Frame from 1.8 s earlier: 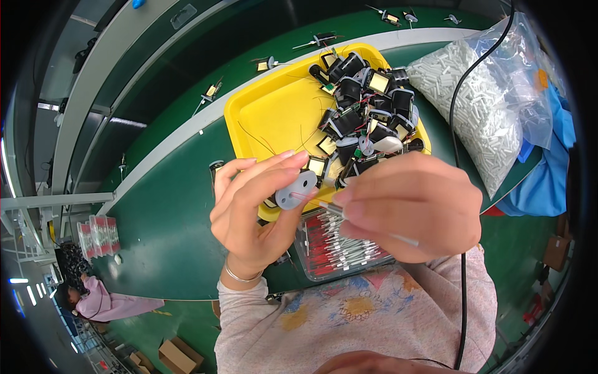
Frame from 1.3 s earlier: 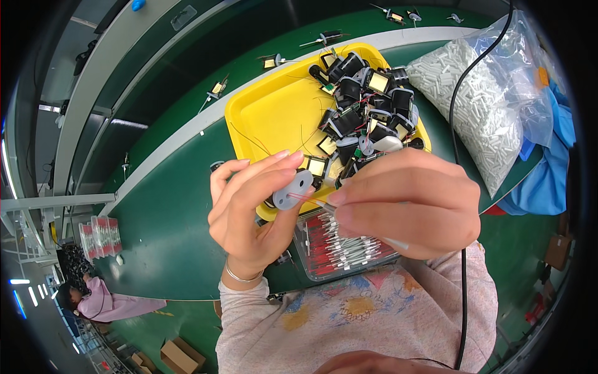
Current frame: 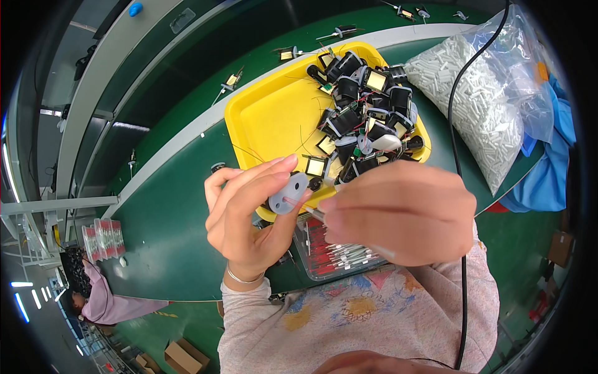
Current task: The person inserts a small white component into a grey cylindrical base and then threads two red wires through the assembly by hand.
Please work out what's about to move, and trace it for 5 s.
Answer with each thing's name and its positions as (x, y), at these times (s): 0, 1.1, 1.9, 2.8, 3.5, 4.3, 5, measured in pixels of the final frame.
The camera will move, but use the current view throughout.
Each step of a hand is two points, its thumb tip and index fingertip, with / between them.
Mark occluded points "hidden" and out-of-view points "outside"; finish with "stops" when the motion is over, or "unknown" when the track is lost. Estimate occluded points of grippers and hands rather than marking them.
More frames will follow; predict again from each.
black base with grey oval cap: (288, 194) (303, 205) hidden (214, 92) stops
white rod with red wires: (320, 216) (329, 195) hidden (225, 79) stops
black base with grey oval cap: hidden hidden hidden (303, 126) (308, 177) (315, 182) (293, 190)
white rod with red wires: hidden hidden hidden (363, 138) (365, 134) (410, 190) (336, 218)
left hand: (300, 184)/(282, 174) (319, 216)/(299, 200) (234, 100)/(231, 90) (302, 140)/(298, 124) (320, 203)/(324, 154) (326, 189)/(316, 156) (302, 185)/(278, 172)
right hand: (345, 227)/(340, 220) (354, 192)/(336, 191) (348, 243)/(338, 237) (367, 127)/(355, 121) (372, 132)/(367, 118) (384, 193)/(406, 169) (342, 221)/(347, 205)

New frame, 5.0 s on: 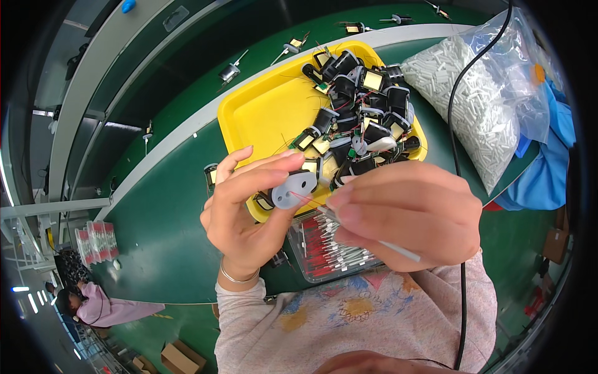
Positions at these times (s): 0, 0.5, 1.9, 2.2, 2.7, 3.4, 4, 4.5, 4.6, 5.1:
black base with grey oval cap: (293, 190) (290, 194) (286, 199) (284, 200) (282, 201) (296, 209) (301, 199) (308, 205) (304, 196) (251, 118)
white rod with red wires: (336, 218) (336, 218) (317, 226) (345, 229) (346, 224) (344, 202) (319, 192) (332, 196) (328, 191) (241, 72)
left hand: (302, 185)/(278, 172) (299, 187)/(272, 180) (298, 193)/(271, 187) (296, 192)/(265, 188) (291, 193)/(264, 191) (319, 212)/(283, 193) (314, 212)/(281, 205) (326, 217)/(294, 207) (323, 211)/(293, 190) (241, 80)/(232, 72)
right hand: (342, 220)/(347, 205) (339, 229)/(345, 211) (332, 237)/(337, 221) (332, 231)/(331, 212) (330, 230)/(331, 202) (331, 209)/(325, 195) (351, 193)/(333, 188) (354, 193)/(340, 191) (348, 188)/(339, 181) (338, 246)/(331, 238)

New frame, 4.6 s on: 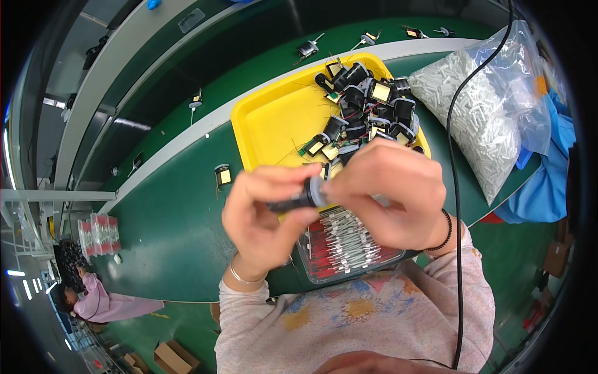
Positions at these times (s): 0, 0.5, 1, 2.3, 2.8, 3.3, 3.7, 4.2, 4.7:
black base with grey oval cap: (303, 195) (311, 79) (313, 26) stops
white rod with red wires: (327, 191) (240, 72) stops
black base with grey oval cap: (316, 147) (316, 147) (302, 134) (320, 206) (322, 187) (312, 187) (308, 185) (299, 188) (291, 191)
white rod with red wires: hidden hidden hidden (347, 174) (444, 141) (392, 198) (365, 219) (339, 218) (330, 216)
left hand: (322, 211)/(292, 190) (240, 80)/(231, 72) (312, 145)/(302, 132) (330, 243)/(331, 195) (333, 209)/(328, 168) (332, 193)/(302, 164) (326, 190)/(297, 167) unknown
right hand: (347, 188)/(338, 180) (337, 245)/(331, 237) (351, 235)/(342, 231) (359, 173)/(358, 152) (428, 152)/(436, 121) (365, 206)/(385, 182) (361, 215)/(364, 198) (349, 221)/(348, 206) (343, 222)/(343, 212)

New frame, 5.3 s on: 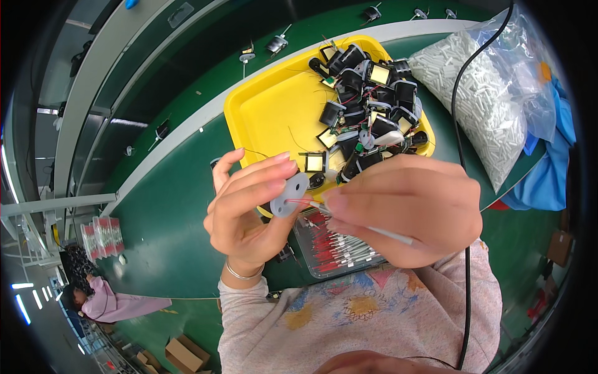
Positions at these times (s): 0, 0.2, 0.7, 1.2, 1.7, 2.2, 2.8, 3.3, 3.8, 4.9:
black base with grey oval cap: (287, 196) (288, 197) (286, 203) (287, 202) (287, 197) (281, 201) (272, 177) (269, 197) (277, 180) (217, 85)
white rod with red wires: (350, 222) (330, 216) (318, 226) (308, 222) (316, 186) (304, 194) (309, 164) (311, 177) (337, 149) hidden
black base with grey oval cap: (315, 163) (315, 163) (315, 163) (315, 163) (315, 163) (315, 163) hidden hidden hidden (317, 175)
right hand: (342, 218)/(340, 197) (339, 218)/(339, 202) (342, 230)/(334, 223) (374, 232)/(328, 221) (337, 181)/(326, 172) (339, 193)/(313, 183) (319, 171)/(316, 158) (323, 174)/(317, 167) (322, 165)/(311, 129) (363, 229)/(355, 223)

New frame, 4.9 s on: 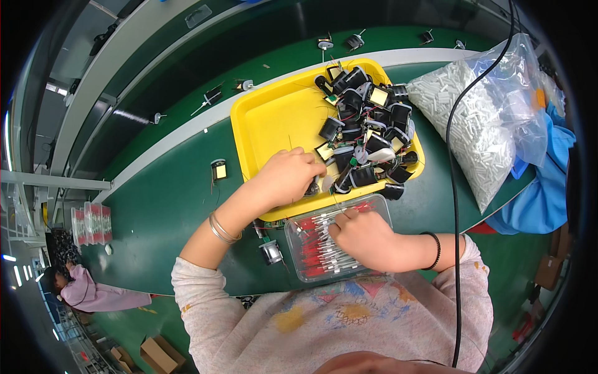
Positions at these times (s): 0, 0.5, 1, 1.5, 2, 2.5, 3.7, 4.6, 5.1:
black base with grey oval cap: (312, 183) (283, 146) (267, 197) (298, 203) (278, 198) (267, 196) (249, 205) (236, 210) (242, 210)
white rod with red wires: hidden hidden (341, 148) (339, 149) (368, 241) (345, 239) (300, 247) (275, 206) (273, 206)
left hand: (309, 182)/(318, 175) (294, 155)/(286, 134) (284, 220)/(281, 179) (310, 230)/(312, 191) (306, 205)/(275, 174) (293, 203)/(255, 177) (275, 205)/(233, 191) (273, 221)/(241, 195) (279, 225)/(245, 197)
right hand: (350, 238)/(343, 231) (349, 237)/(343, 231) (349, 134)/(344, 121) (338, 158)/(332, 143) (344, 233)/(366, 230) (338, 231)/(344, 228) (313, 261)/(309, 246) (301, 210)/(283, 203) (295, 217)/(276, 210)

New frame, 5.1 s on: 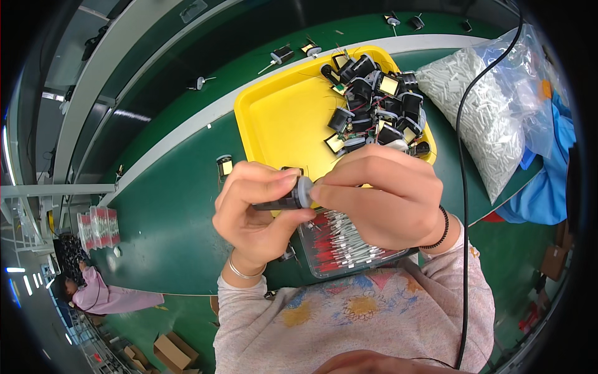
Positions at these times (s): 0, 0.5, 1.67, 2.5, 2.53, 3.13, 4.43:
black base with grey oval cap: (292, 194) (279, 141) (211, 103) stops
white rod with red wires: (313, 192) (311, 133) (226, 99) stops
black base with grey oval cap: hidden hidden (302, 144) (325, 194) (325, 192) (313, 175) (318, 187)
white rod with red wires: hidden hidden hidden (357, 139) (357, 141) (421, 159) (367, 222)
left hand: (319, 211)/(286, 182) (301, 147)/(282, 122) (299, 162)/(293, 144) (339, 229)/(346, 190) (339, 229)/(346, 189) (339, 199)/(328, 160) (342, 190)/(306, 169)
right hand: (338, 201)/(323, 193) (320, 141)/(312, 123) (371, 233)/(362, 228) (365, 135)/(359, 119) (366, 138)/(358, 122) (410, 168)/(422, 139) (366, 219)/(372, 209)

